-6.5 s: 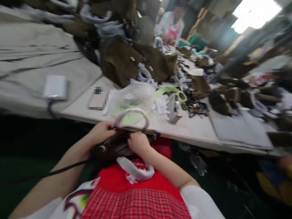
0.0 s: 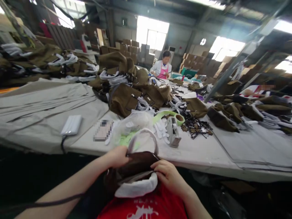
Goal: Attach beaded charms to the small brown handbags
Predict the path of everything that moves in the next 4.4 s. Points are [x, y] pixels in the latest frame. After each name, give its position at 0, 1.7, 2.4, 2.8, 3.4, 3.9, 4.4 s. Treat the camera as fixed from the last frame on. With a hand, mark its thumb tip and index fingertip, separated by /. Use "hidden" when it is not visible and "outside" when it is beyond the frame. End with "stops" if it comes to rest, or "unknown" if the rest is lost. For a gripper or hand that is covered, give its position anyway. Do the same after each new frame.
small brown handbag with white-wrapped handles: [133, 172] [124, 158] [124, 158] [124, 158] [124, 158] [120, 164] [112, 178]
thin tag string: hidden hidden [174, 150] [191, 149] [161, 163] [132, 145] hidden
left hand: [130, 159]/[128, 160] [124, 160]/[128, 159] [165, 153]/[164, 142] [164, 152]/[164, 139] [148, 168]/[145, 176] [112, 143]/[114, 142] [102, 165]/[90, 169]
right hand: [157, 176]/[152, 181] [180, 151]/[179, 149] [182, 151]/[181, 150] [206, 153]/[203, 151] [179, 162]/[175, 156] [151, 146]/[150, 149] [122, 162]/[121, 167]

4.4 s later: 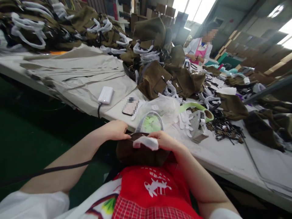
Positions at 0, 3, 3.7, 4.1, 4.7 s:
small brown handbag with white-wrapped handles: [141, 151] [159, 148] [152, 151] stops
right hand: [149, 141]/[147, 144] [154, 138]/[153, 146] [148, 144]/[149, 153] stops

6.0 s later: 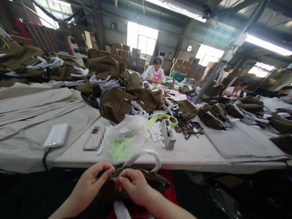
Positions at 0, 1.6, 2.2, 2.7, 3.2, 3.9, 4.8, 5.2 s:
small brown handbag with white-wrapped handles: [130, 186] hidden hidden [150, 180] [142, 191] [137, 191] [133, 186] [129, 183]
coiled black shoulder strap: hidden hidden [165, 104] [144, 117] [141, 142] [140, 142] [136, 144] [134, 146]
left hand: [114, 170]/[112, 176] [171, 112]/[168, 111] [164, 106]/[162, 105] [145, 115]/[146, 115] [145, 139]/[151, 135] [131, 174]/[131, 175] [127, 164]/[128, 166] [118, 170]/[121, 163]

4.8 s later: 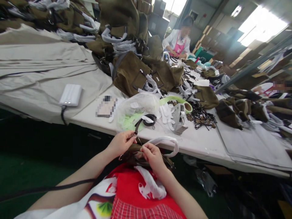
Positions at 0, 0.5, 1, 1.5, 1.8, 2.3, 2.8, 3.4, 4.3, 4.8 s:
small brown handbag with white-wrapped handles: [141, 158] [138, 154] [145, 140] [139, 145] [138, 149] [131, 150] [132, 152] [136, 150] [131, 152] [130, 153]
coiled black shoulder strap: [147, 121] [145, 123] [144, 123] [143, 122] [141, 123] [138, 123] [138, 124] [143, 125] [138, 140] hidden
left hand: [137, 138]/[138, 139] [128, 140]/[131, 135] unknown
right hand: [142, 147]/[142, 152] [134, 143]/[134, 147] [121, 130]/[123, 130] [138, 135]/[138, 129] [139, 134]/[136, 137] [132, 141]/[130, 143] [129, 143]/[131, 149] [142, 152]/[146, 156] [127, 164]/[126, 157] [138, 159]/[138, 164]

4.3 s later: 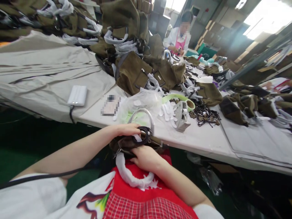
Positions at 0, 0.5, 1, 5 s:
small brown handbag with white-wrapped handles: [135, 147] [133, 148] [124, 148] [145, 137]
left hand: [143, 135]/[143, 137] [133, 138]/[134, 140] [128, 144]/[133, 142] [136, 126]/[137, 127]
right hand: [132, 158]/[131, 152] [141, 153]/[141, 158] [136, 156]/[137, 158] [224, 137]/[226, 129]

